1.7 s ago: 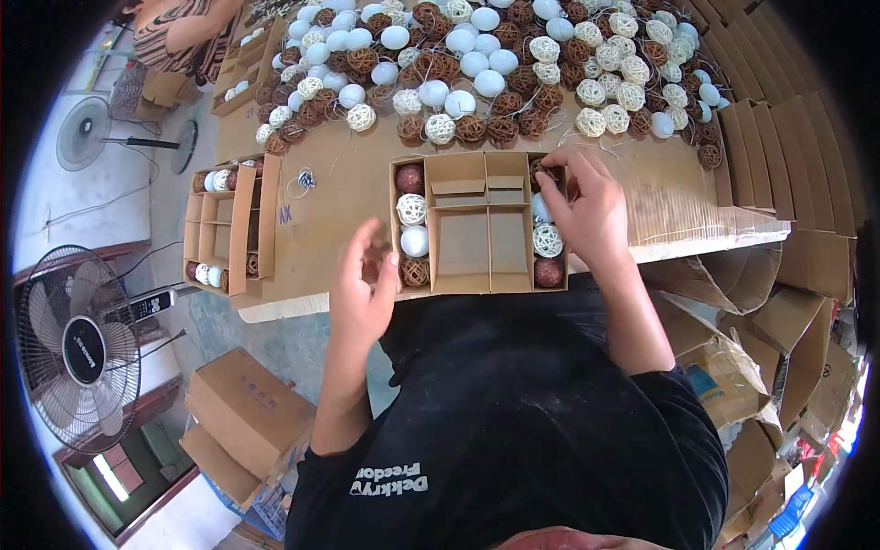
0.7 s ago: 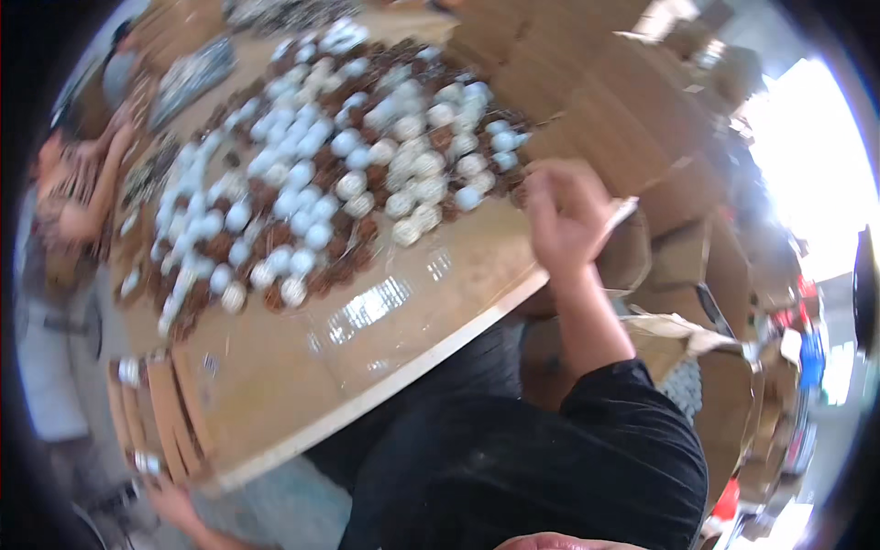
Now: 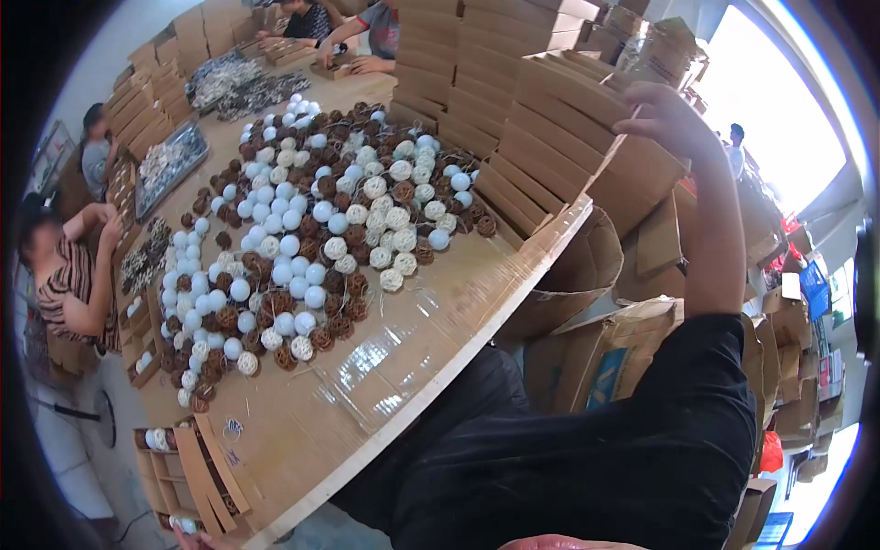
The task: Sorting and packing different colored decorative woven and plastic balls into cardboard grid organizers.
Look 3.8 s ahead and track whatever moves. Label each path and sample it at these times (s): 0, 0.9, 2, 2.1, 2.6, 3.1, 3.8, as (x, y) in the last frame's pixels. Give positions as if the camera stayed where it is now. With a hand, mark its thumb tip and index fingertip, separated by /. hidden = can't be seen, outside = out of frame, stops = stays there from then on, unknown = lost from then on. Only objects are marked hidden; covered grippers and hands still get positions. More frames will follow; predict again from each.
cardboard grid tray: (594, 80) (386, 408) (379, 397) (375, 392) (360, 379) stops
left hand: (200, 528)/(175, 529) (400, 466)/(362, 425) (448, 416)/(420, 423) (446, 409)/(417, 417) (331, 404)/(314, 413) (291, 391)/(291, 404) (303, 395)/(299, 405)
right hand: (623, 126)/(630, 103) (469, 435)/(466, 409) (365, 359)/(357, 355) (350, 339)/(343, 333) (329, 292)/(324, 283) (241, 219)/(243, 213) (197, 219)/(204, 199)

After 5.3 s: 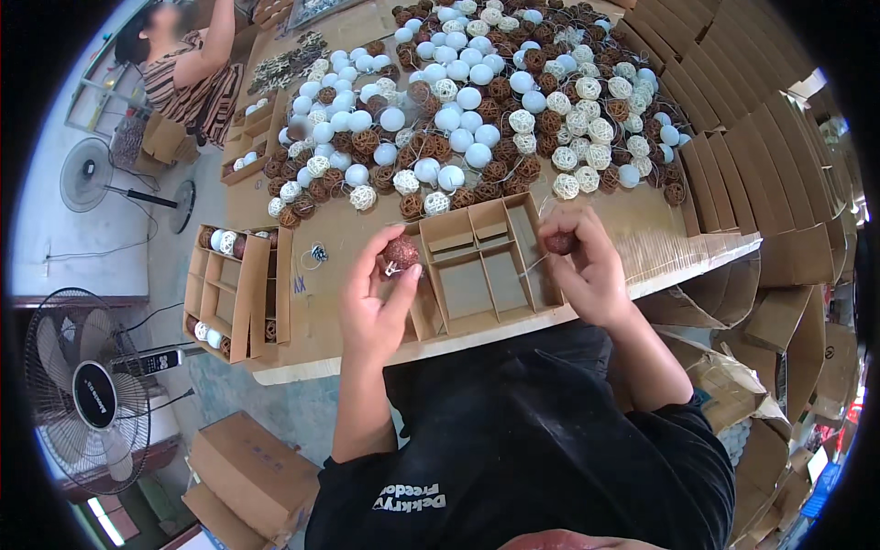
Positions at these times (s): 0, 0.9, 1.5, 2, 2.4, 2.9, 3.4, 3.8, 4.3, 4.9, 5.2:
dark red glitter ball: (400, 254) (378, 250) (401, 247) (420, 231) stops
dark red glitter ball: (560, 241) hidden hidden (543, 303) stops
white woven ball: (565, 187) (565, 187) (565, 187) (565, 187) (565, 187) (566, 185) (547, 264) (543, 271) (543, 270) (540, 269) (540, 263)
white woven ball: (363, 198) (363, 198) (363, 198) (363, 198) (363, 198) (363, 198) (358, 202) (354, 205) (412, 275) (425, 254) (425, 256)
left hand: (418, 271)/(391, 225) (380, 246)/(371, 227) (393, 253)/(394, 230) (411, 244)/(414, 220) (410, 248)/(415, 222) (418, 256)/(406, 225) (384, 209)/(373, 192) (365, 215)/(351, 194) (421, 290)/(412, 270) (430, 268)/(420, 247) (429, 273)/(417, 258)
right hand: (554, 260)/(542, 234) (505, 285)/(506, 273) (510, 308)/(508, 297) (537, 310)/(539, 298) (540, 308)/(544, 301) (561, 193)/(567, 170) (542, 265)/(552, 242) (521, 274)/(543, 256) (521, 271)/(540, 248) (542, 255)/(545, 249) (545, 233)/(547, 223)

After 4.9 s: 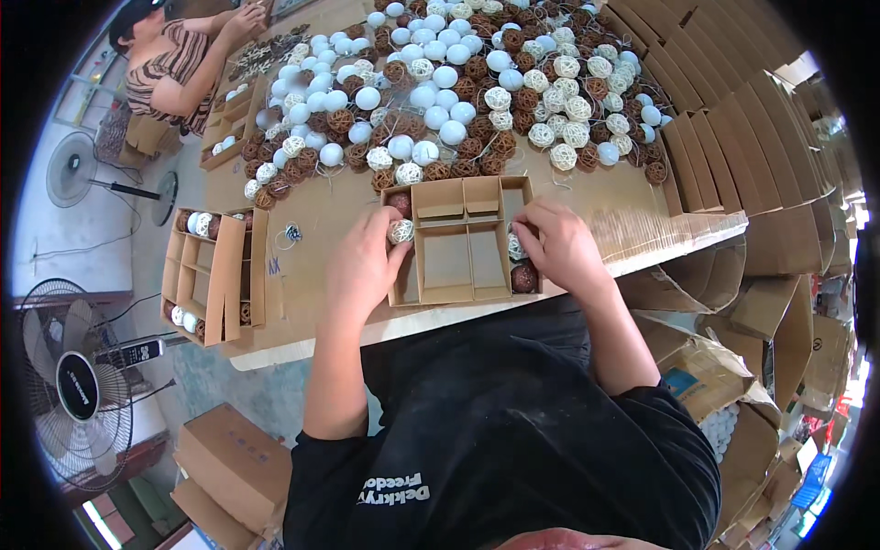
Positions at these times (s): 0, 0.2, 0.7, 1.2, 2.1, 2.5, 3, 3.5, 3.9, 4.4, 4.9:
white plastic ball: hidden hidden hidden hidden hidden hidden hidden (300, 135) (436, 220) (533, 192) (518, 213)
white plastic ball: hidden hidden hidden hidden hidden hidden hidden hidden (399, 197) (380, 248) (382, 244)
left hand: (404, 245)/(394, 224) (404, 251)/(392, 236) (406, 247)/(394, 232) (405, 244)/(392, 229) (407, 244)/(393, 227) (408, 248)/(395, 234) (331, 161)/(318, 142) (316, 144)/(299, 126) (451, 233)/(429, 197) (391, 258)/(381, 238) (385, 261)/(379, 227)
right hand: (519, 231)/(522, 224) (522, 208)/(523, 198) (518, 249)/(514, 220) (508, 256)/(522, 248) (512, 305)/(516, 237) (523, 303)/(515, 231) (551, 225)/(567, 185) (548, 220)/(565, 178) (484, 236)/(500, 204) (527, 211)/(540, 177) (516, 216)/(522, 197)

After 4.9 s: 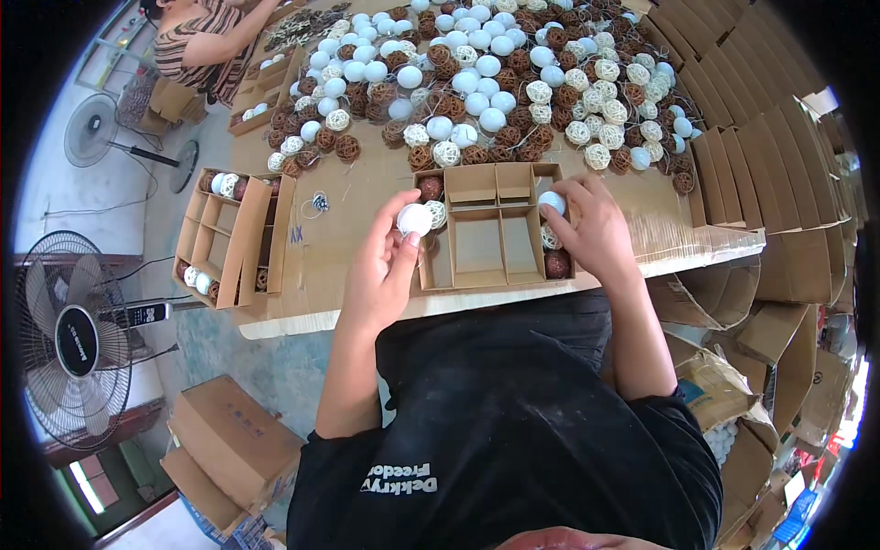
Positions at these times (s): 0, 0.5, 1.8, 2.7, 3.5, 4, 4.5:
white plastic ball: (414, 220) (425, 238) (435, 243) stops
left hand: (416, 238)/(413, 203) (435, 255)/(412, 236) (375, 207)/(366, 181) (330, 144)/(329, 124) (352, 137)/(335, 133) (348, 148)/(327, 149) (343, 113)/(351, 103)
right hand: (548, 208)/(555, 191) (548, 192)/(552, 187) (558, 191)/(555, 184) (556, 189)/(553, 183) (556, 189)/(553, 183) (557, 189)/(553, 183) (574, 176)/(568, 171)

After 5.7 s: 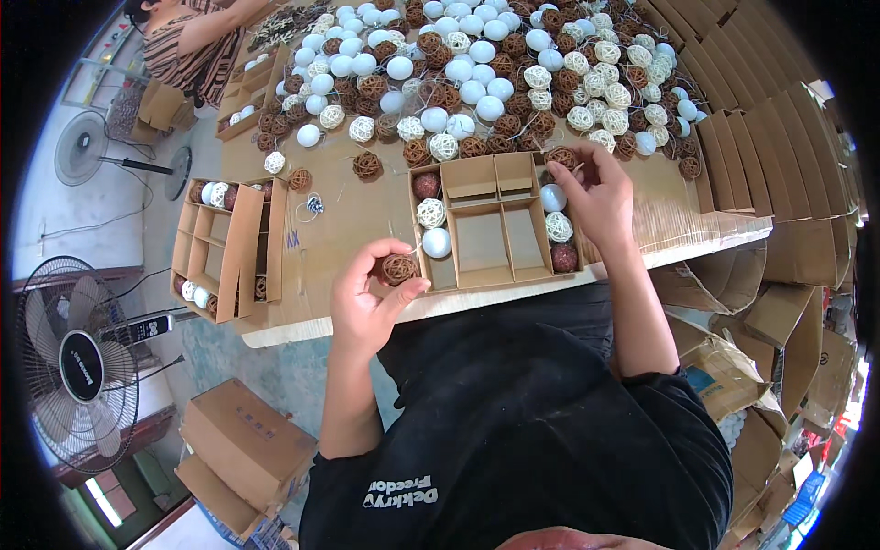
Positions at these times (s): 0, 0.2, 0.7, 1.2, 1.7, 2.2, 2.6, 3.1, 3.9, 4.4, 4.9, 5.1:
cardboard grid tray: (494, 221) (494, 221) (494, 221) (494, 221) (494, 221) (494, 221) (494, 221) (494, 221) (193, 245) (188, 239) stops
dark red glitter ball: (426, 184) (426, 184) (426, 184) (426, 184) (426, 184) (426, 184) (426, 184) (426, 184) (185, 181) stops
white woven ball: (430, 212) (430, 212) (430, 212) (430, 212) (430, 212) (430, 212) (430, 212) (430, 212) (196, 184) stops
white plastic ball: (553, 198) (553, 198) (553, 198) (553, 198) (553, 198) (553, 198) (553, 198) (553, 198) (180, 295) stops
white plastic ball: (436, 242) (436, 242) (436, 242) (436, 242) (436, 242) (436, 242) (436, 242) (436, 242) (208, 187) stops
brown woven ball: (562, 162) (550, 169) (553, 172) (550, 173) (551, 173) (551, 173) (551, 173) (551, 173) (195, 305) stops
brown woven ball: (399, 268) (404, 271) (402, 275) (422, 269) (431, 267) (438, 270) (439, 269) (441, 267) (220, 190) hidden hidden hidden
left hand: (428, 279)/(406, 252) (430, 271)/(420, 246) (431, 275)/(419, 250) (452, 284)/(421, 252) (448, 287)/(423, 250) (452, 275)/(434, 258) (453, 263)/(442, 261) (421, 254)/(407, 233) (182, 311)/(184, 312) (296, 310)/(284, 295) (464, 272)/(456, 278) (471, 266)/(462, 272)
right hand: (549, 167)/(566, 153) (541, 177)/(559, 156) (538, 169)/(567, 165) (548, 146)/(572, 157) (556, 152)/(565, 165) (557, 152)/(563, 162) (556, 150)/(563, 161) (559, 148)/(568, 161) (579, 149)/(579, 147) (745, 170)/(749, 161) (850, 224)/(847, 197) (843, 213)/(844, 189)

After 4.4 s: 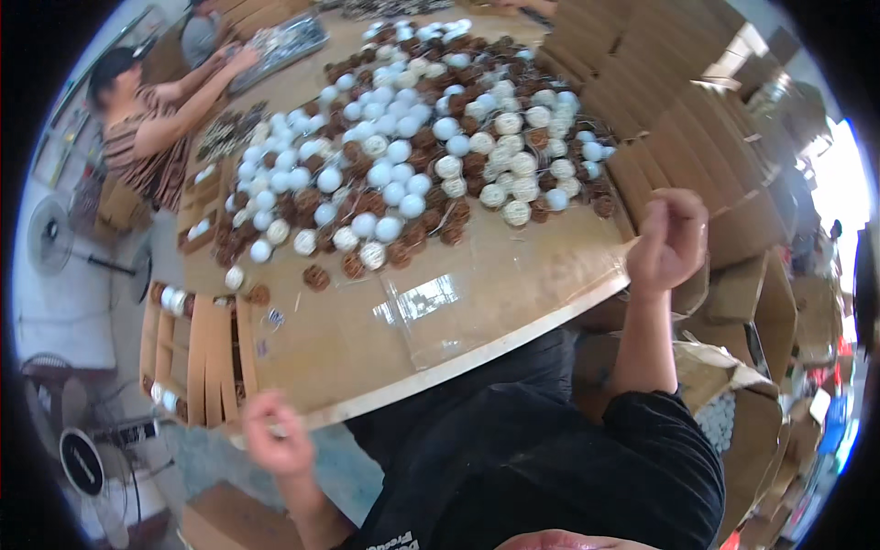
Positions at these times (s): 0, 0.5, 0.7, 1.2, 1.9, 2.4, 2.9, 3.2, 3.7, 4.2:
empty cardboard grid tray: hidden (768, 146) (755, 139) (492, 339) (437, 345) (454, 320) (449, 315) (449, 303) (435, 292) (441, 297)
left hand: (281, 406)/(268, 394) (422, 354)/(416, 361) (428, 347)/(421, 354) (408, 348)/(396, 328) (408, 407)/(412, 390) (473, 387)/(460, 373) (483, 376)/(463, 368) (493, 358)/(467, 353) (388, 312)/(378, 315) (351, 310)/(344, 323)
right hand: (655, 202)/(658, 192) (785, 192)/(777, 169) (775, 187)/(772, 163) (566, 373)/(561, 352) (486, 338)/(489, 331) (481, 303)/(475, 298) (462, 291)/(459, 288) (447, 283)/(447, 281) (429, 256)/(424, 253) (410, 75)/(414, 72)

